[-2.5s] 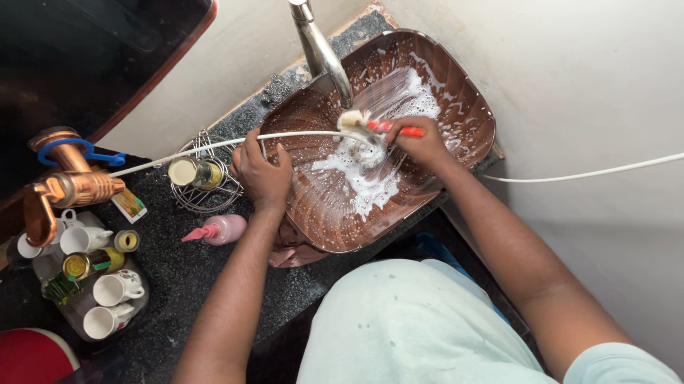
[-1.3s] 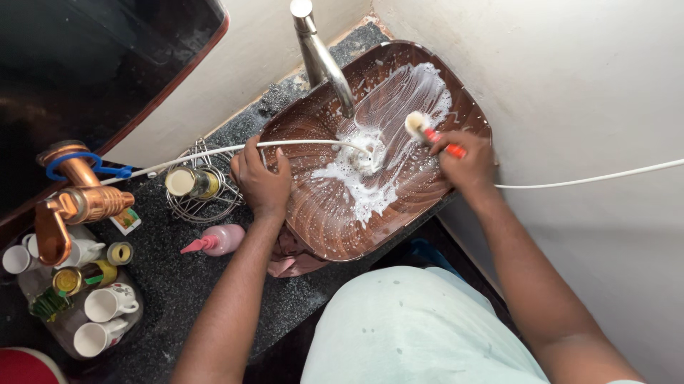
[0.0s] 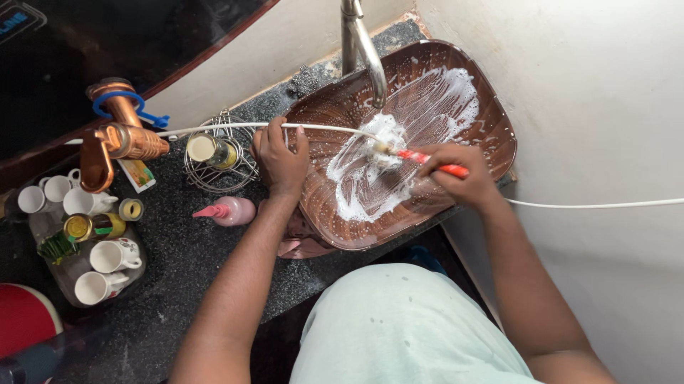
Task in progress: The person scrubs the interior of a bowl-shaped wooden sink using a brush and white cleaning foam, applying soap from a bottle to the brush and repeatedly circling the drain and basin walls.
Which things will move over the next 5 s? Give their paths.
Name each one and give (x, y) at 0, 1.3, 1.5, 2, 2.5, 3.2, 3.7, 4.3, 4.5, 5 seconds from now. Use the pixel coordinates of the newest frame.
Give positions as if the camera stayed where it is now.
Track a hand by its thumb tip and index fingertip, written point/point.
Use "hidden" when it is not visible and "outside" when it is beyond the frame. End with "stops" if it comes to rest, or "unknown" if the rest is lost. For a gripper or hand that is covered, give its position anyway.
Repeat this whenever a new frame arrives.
red-handled brush: (415, 157) (460, 102) (461, 74) (443, 73) (402, 78) (476, 79) (494, 115) (512, 157) (519, 160) (506, 107)
thin white tube: (267, 125) (266, 129) (267, 127) (269, 125) (271, 125) (279, 125) (283, 124) (286, 124) (288, 124) (282, 124)
right hand: (436, 175)/(425, 173) (457, 116)/(460, 109) (460, 87)/(464, 79) (443, 89)/(443, 78) (405, 85)/(403, 82) (475, 95)/(476, 86) (490, 131)/(492, 121) (505, 172)/(510, 164) (514, 173)/(517, 164) (506, 121)/(509, 110)

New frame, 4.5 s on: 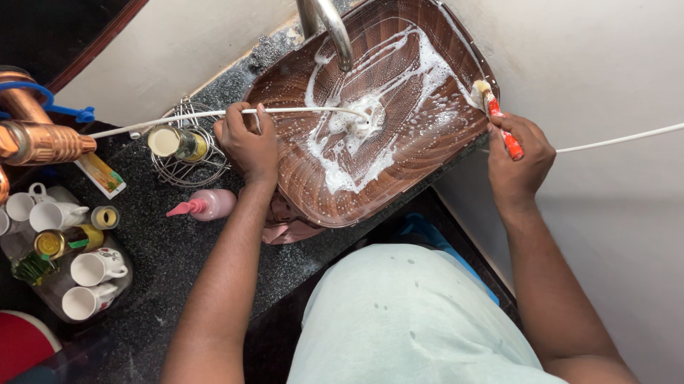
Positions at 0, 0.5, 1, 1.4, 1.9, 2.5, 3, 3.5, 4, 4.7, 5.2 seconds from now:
red-handled brush: (496, 112) (476, 57) (478, 49) (503, 102) (437, 138) (411, 154) (462, 60) (444, 64) (429, 136) (427, 136) (418, 124)
right hand: (492, 127)/(494, 117) (478, 73)/(479, 59) (485, 59)/(485, 47) (506, 100)/(512, 94) (439, 125)/(442, 124) (414, 142)/(415, 142) (463, 64)/(463, 54) (449, 66)/(450, 55) (424, 137)/(430, 134) (435, 132)/(433, 126) (423, 131)/(422, 125)

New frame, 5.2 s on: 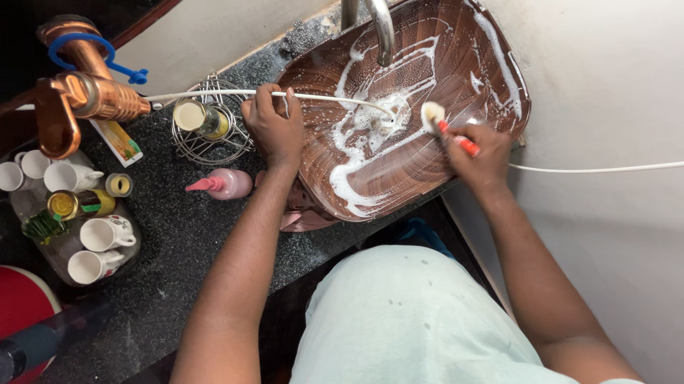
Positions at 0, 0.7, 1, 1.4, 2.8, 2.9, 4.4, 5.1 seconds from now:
red-handled brush: (446, 129) (362, 199) (413, 182) (358, 170) (319, 101) (309, 110) (376, 132) (414, 137)
thin white tube: (267, 93) (267, 92) (267, 93) (264, 94) (259, 82) (260, 84) (263, 89) (258, 89)
left hand: (289, 94)/(280, 94) (289, 93)/(279, 91) (289, 93)/(279, 91) (285, 92)/(277, 90) (258, 98)/(245, 68) (260, 96)/(248, 68) (268, 94)/(248, 72) (269, 92)/(248, 71)
right hand: (450, 137)/(450, 130) (372, 201)/(374, 195) (420, 197)/(417, 189) (366, 179)/(362, 176) (319, 115)/(316, 112) (319, 118)/(316, 116) (380, 145)/(379, 141) (418, 144)/(414, 135)

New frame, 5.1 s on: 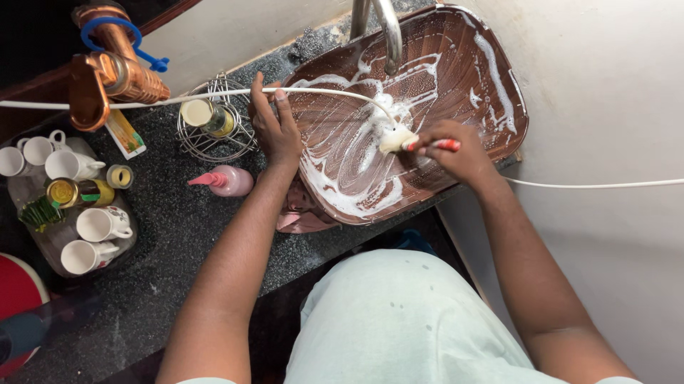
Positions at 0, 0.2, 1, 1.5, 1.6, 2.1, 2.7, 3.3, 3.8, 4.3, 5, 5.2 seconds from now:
red-handled brush: (416, 145) (412, 177) (375, 87) (337, 76) (345, 79) (363, 79) (342, 95) (335, 104) (372, 88) (434, 50) (427, 58) (478, 41)
thin white tube: (267, 90) (267, 90) (270, 107) (267, 106) (268, 106) (268, 106) (270, 106) stops
left hand: (278, 93)/(259, 72) (277, 93)/(258, 73) (279, 93)/(279, 104) stops
right hand: (420, 152)/(416, 144) (424, 176)/(421, 171) (379, 94)/(378, 89) (335, 90)/(334, 82) (340, 89)/(338, 82) (357, 93)/(355, 85) (341, 118)/(335, 109) (338, 126)/(330, 118) (374, 101)/(368, 93) (439, 67)/(433, 58) (430, 75)/(421, 69) (478, 57)/(472, 47)

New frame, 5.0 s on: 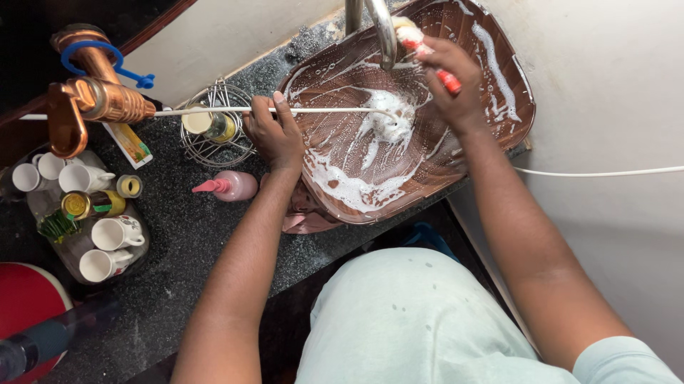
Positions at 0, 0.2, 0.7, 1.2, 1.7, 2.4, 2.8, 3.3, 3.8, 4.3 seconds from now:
red-handled brush: (422, 50) (474, 28) (497, 60) (530, 107) (525, 73) (433, 54) (423, 74) (433, 58) (394, 104) (428, 80)
right hand: (426, 68)/(416, 62) (475, 45)/(469, 36) (498, 80)/(494, 66) (539, 118)/(537, 106) (531, 75)/(530, 68) (443, 61)/(440, 50) (432, 69)/(429, 62) (436, 59)/(431, 52) (410, 102)/(408, 95) (432, 92)/(428, 87)

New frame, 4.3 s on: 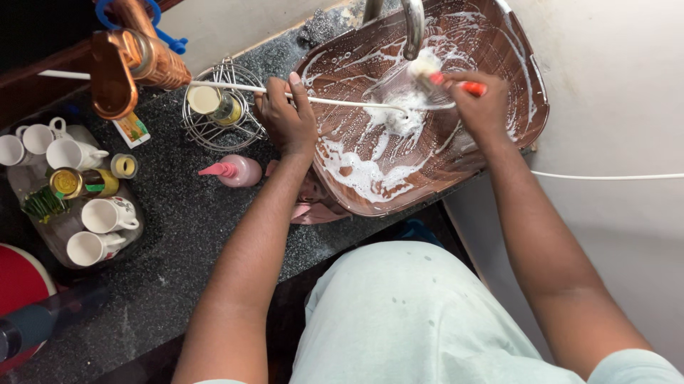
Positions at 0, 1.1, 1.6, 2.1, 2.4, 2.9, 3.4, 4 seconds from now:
red-handled brush: (442, 79) (447, 119) (466, 105) (423, 149) (449, 121) (448, 124) (456, 112) (473, 105)
left hand: (294, 77)/(292, 94) (295, 77)/(291, 93) (303, 86)/(281, 63) (300, 82)/(293, 73) stops
right hand: (446, 91)/(443, 85) (468, 104)/(464, 99) (473, 106)/(471, 98) (442, 145)/(439, 137) (464, 125)/(461, 116) (462, 124)/(456, 122) (462, 118)/(456, 112) (467, 127)/(465, 114)

